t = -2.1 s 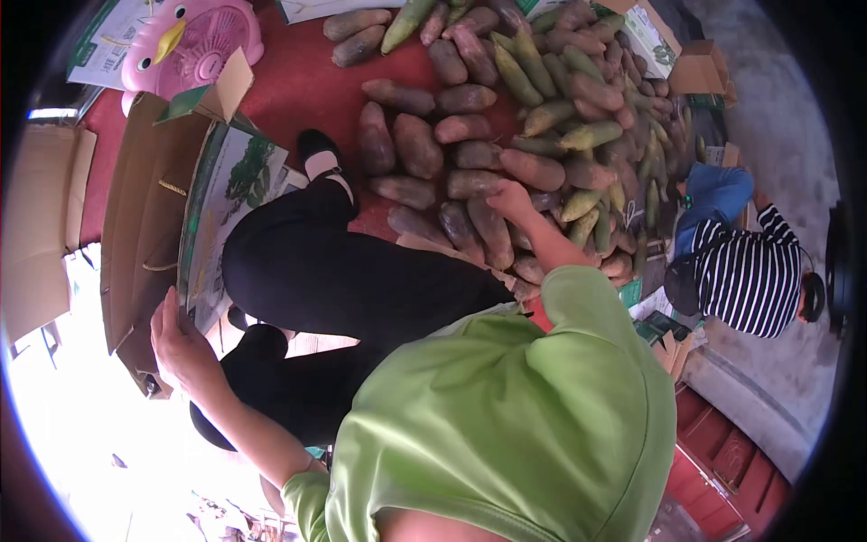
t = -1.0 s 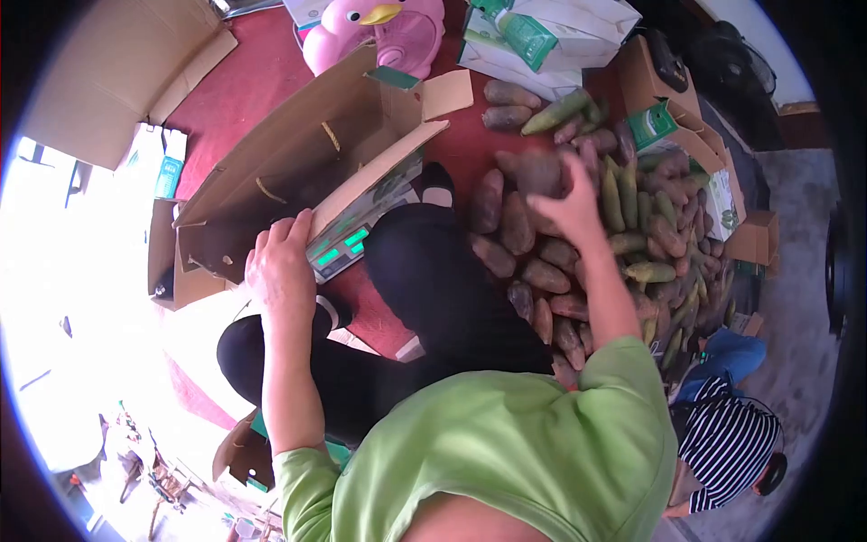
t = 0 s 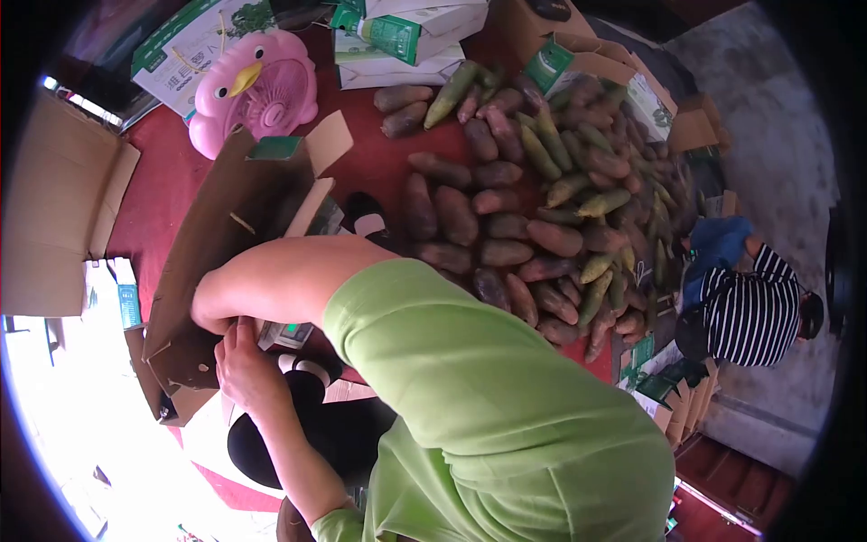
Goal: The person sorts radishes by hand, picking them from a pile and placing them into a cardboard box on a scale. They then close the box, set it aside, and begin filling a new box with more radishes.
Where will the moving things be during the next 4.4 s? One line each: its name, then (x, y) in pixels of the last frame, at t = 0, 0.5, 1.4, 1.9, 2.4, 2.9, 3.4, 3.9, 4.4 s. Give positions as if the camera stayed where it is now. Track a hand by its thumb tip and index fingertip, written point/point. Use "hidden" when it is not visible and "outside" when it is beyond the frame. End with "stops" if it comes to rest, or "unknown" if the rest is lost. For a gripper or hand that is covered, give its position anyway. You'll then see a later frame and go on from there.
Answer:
long cardboard box with rope handles: (230, 244) (243, 258) (255, 256) (261, 254) (252, 255) (225, 272) (226, 287) (238, 237) (249, 250)
yellow-green radish: (596, 267) (596, 267) (596, 267) (601, 250) (601, 246) (514, 134) (217, 266) (241, 259) (259, 254)
right hand: (223, 335)/(213, 325) (335, 202)/(326, 182) (582, 274)/(583, 276) (594, 247)/(586, 256) (597, 250)/(587, 255) (533, 185)/(524, 161) (240, 272)/(237, 236) (204, 296)/(193, 275) (448, 159)/(445, 155)

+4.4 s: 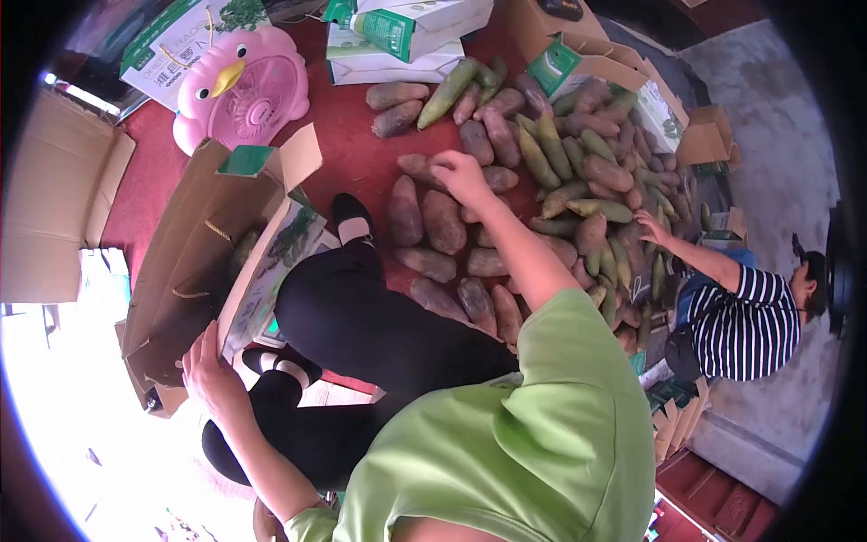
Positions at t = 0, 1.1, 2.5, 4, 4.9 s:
long cardboard box with rope handles: (219, 264) (235, 247) (204, 263) (225, 256) (226, 253)
long green radish: (448, 92) (452, 88) (386, 40) (252, 252) (252, 252)
green radish: (538, 159) (538, 159) (538, 159) (538, 159) (529, 130)
left hand: (211, 351)/(209, 324) (204, 327)/(203, 307) (206, 350)/(203, 321) (210, 352)/(207, 325) (204, 357)/(202, 319)
right hand: (432, 168)/(430, 163) (432, 105)/(429, 101) (382, 46)/(398, 0) (400, 139)/(399, 128) (515, 136)/(521, 126)

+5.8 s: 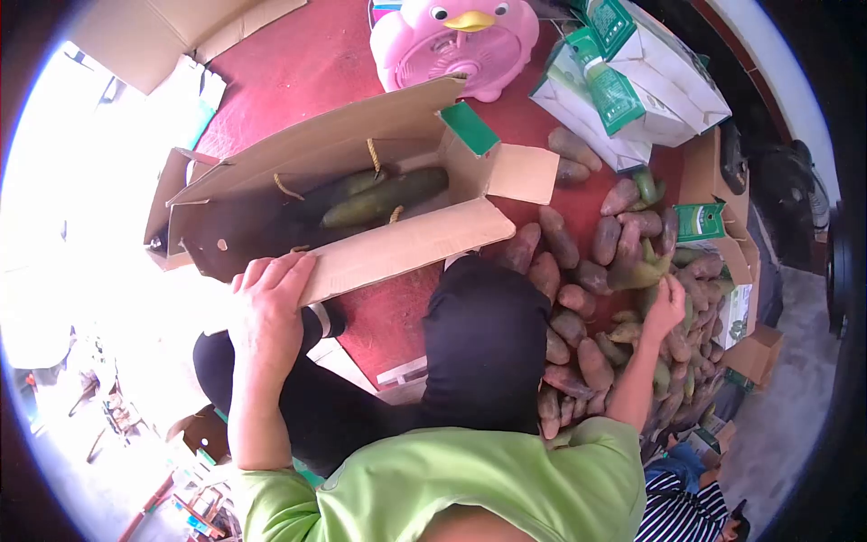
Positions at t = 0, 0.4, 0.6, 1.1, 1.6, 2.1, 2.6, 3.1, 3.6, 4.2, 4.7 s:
long cardboard box with rope handles: (339, 196) (323, 201) (319, 207) (338, 217) (375, 210) (384, 200) (381, 187) (362, 192) (328, 205) (298, 214) (331, 221)
green radish: (639, 271) (660, 190) (545, 147) (399, 166) stops
green radish with root tail: (636, 332) (636, 332) (636, 332) (636, 332) (636, 332) (636, 332) (634, 326) (630, 306) (657, 261) (419, 149) (332, 196)
left hand: (291, 290)/(307, 256) (288, 293)/(305, 260) (290, 296)/(304, 263) (286, 292)/(310, 259) (295, 285)/(315, 256) (289, 288)/(313, 253) (292, 283)/(310, 250) (289, 296)/(311, 257) (300, 306)/(308, 268) (292, 301)/(304, 269) (284, 290)/(304, 261)
right hand: (665, 282)/(666, 277) (752, 238)/(755, 218) (680, 131)/(672, 100) (480, 196)/(484, 180) (569, 308)/(571, 303) (614, 341)/(615, 326) (618, 331)/(615, 326) (631, 304)/(643, 287) (677, 282)/(685, 274) (416, 166)/(428, 101) (505, 163)/(499, 133)

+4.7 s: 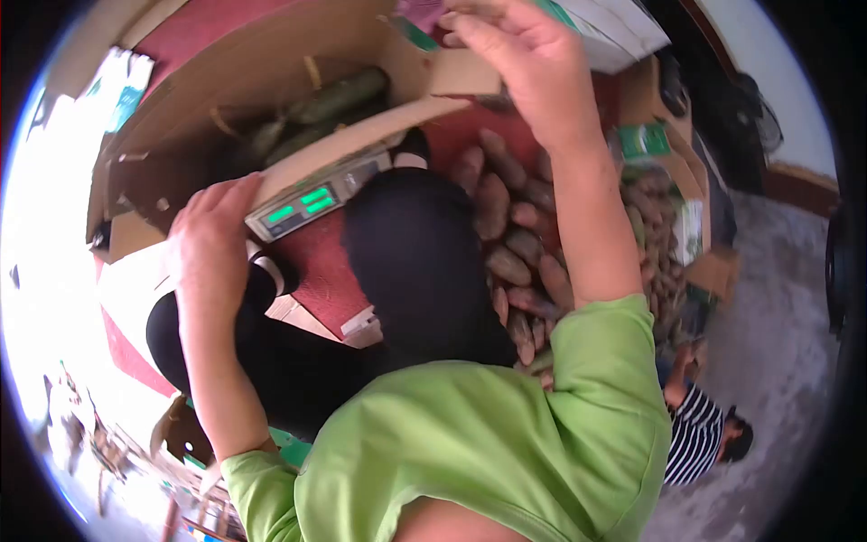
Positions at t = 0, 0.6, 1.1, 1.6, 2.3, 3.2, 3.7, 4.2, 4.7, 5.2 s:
long cardboard box with rope handles: (278, 129) (319, 121) (321, 108) (322, 108) (319, 105) (299, 124) (325, 121) (313, 123) (301, 127) (304, 129)
dark green radish: (590, 267) (590, 267) (590, 267) (597, 266) (605, 264) (493, 16) hidden hidden hidden hidden
green radish with yellow tip: (626, 261) (626, 261) (626, 261) (626, 261) (626, 261) (626, 261) (626, 261) (626, 261) (620, 253) (626, 223)
left hand: (232, 213)/(251, 176) (238, 200)/(257, 170) (236, 202)/(256, 169) (227, 213)/(252, 170) (233, 212)/(257, 169) (240, 209)/(258, 174) (240, 207)/(257, 175) (227, 207)/(245, 174) (215, 199)/(225, 174) (217, 201)/(223, 178)
right hand: (460, 29)/(449, 12) (492, 256)/(494, 250) (550, 254)/(554, 244) (563, 259)/(560, 248) (598, 276)/(609, 259) (595, 87)/(604, 41) (530, 150)/(533, 137) (606, 262)/(618, 258) (603, 273)/(621, 270) (596, 241)/(598, 248)

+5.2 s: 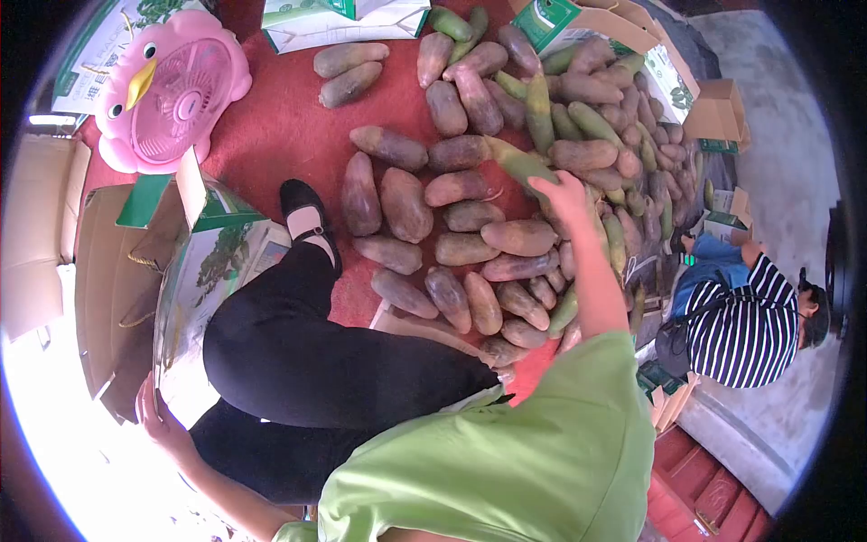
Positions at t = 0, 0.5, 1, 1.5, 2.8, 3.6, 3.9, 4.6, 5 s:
long cardboard box with rope handles: (169, 298) (166, 291) (162, 290) (165, 286) (154, 287) (148, 284) stops
green radish with yellow tip: (522, 164) (413, 134) (475, 98) (480, 79) (355, 85) (328, 82) (338, 80) (325, 82) (339, 85)
grey-purple radish: (349, 84) (349, 84) (349, 84) (349, 84) (356, 91) (360, 100) stops
short purple-brown radish: (446, 107) (402, 108) stops
long pink radish: (477, 100) (477, 100) (469, 100) (461, 100) (452, 100) stops
left hand: (153, 394)/(147, 377) (157, 399)/(148, 376) (155, 396)/(148, 377) (155, 397)/(147, 376) (161, 405)/(148, 375) stops
right hand: (533, 179)/(548, 180) (430, 152)/(452, 151) (488, 128)/(511, 133) (480, 101)/(504, 104) (371, 104)/(395, 99) (359, 102)/(386, 89) (372, 101)/(401, 91) (360, 96)/(388, 85) (381, 99)/(413, 90)

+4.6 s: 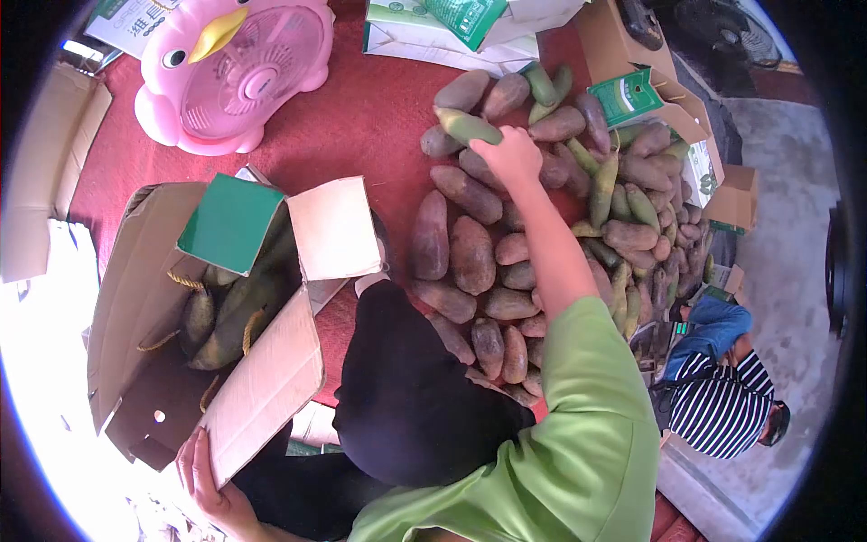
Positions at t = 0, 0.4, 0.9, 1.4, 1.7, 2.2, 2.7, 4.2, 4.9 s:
long cardboard box with rope handles: (214, 325) (218, 325) (203, 324) (202, 310) (197, 313) (202, 317) (199, 319) (194, 304) (194, 304)
green radish with yellow tip: (469, 127) (486, 135) (473, 173) (531, 307) (526, 294) (558, 254) (515, 240) (505, 303) (505, 309)
small reddish radish: (512, 248) (512, 248) (512, 248) (512, 248) (512, 248) (565, 219) (566, 227) stops
left hand: (213, 474)/(197, 433) (214, 474)/(200, 434) (218, 475)/(201, 435) (211, 467)/(203, 437) (213, 463)/(204, 437) (213, 461)/(204, 437) (212, 459)/(203, 436) (201, 516)/(163, 475) (165, 2)/outside
right hand: (474, 144)/(498, 138) (493, 153)/(520, 151) (479, 192)/(505, 187) (539, 327)/(551, 314) (531, 309)/(542, 307) (563, 265)/(559, 273) (519, 252)/(522, 260) (522, 322)/(520, 314) (520, 336)/(525, 325)

